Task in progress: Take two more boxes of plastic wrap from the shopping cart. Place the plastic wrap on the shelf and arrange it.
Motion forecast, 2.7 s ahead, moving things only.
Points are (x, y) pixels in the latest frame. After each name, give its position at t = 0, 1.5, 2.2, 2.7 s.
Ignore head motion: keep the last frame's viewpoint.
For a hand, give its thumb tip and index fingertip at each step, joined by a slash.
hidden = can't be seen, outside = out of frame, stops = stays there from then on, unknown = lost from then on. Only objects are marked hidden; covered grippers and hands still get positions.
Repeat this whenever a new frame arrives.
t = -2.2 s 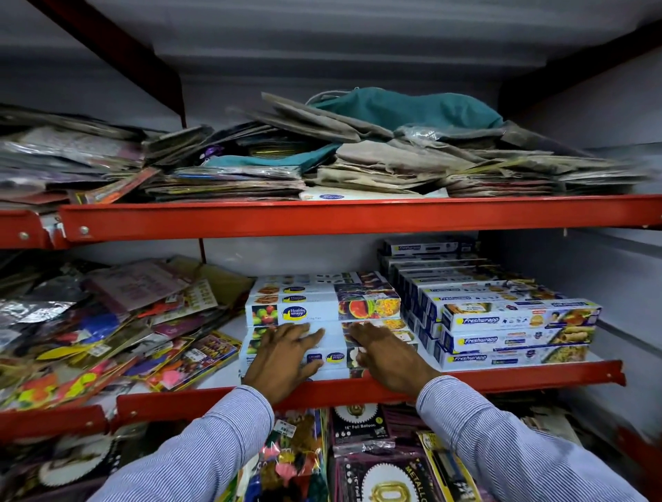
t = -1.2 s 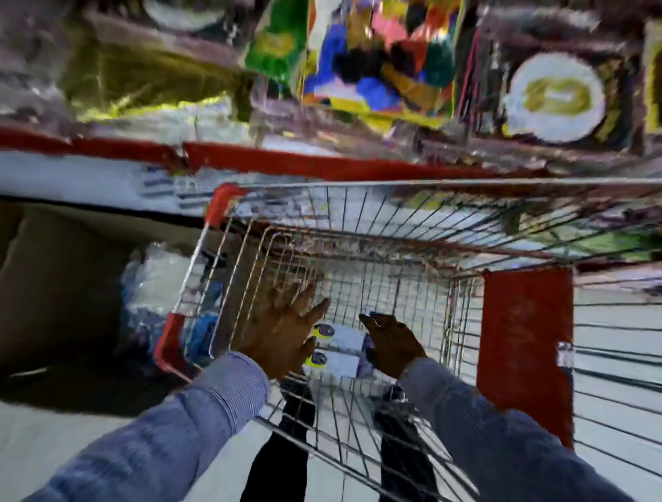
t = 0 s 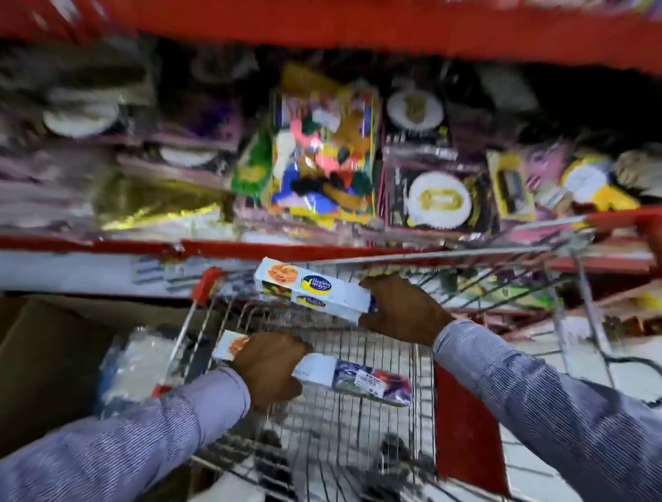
light blue plastic wrap box with purple end: (343, 296) outside outside outside
light blue plastic wrap box with purple end: (313, 370) outside outside outside
left hand: (299, 381)/(306, 355) outside outside outside
right hand: (358, 316)/(359, 292) outside outside outside

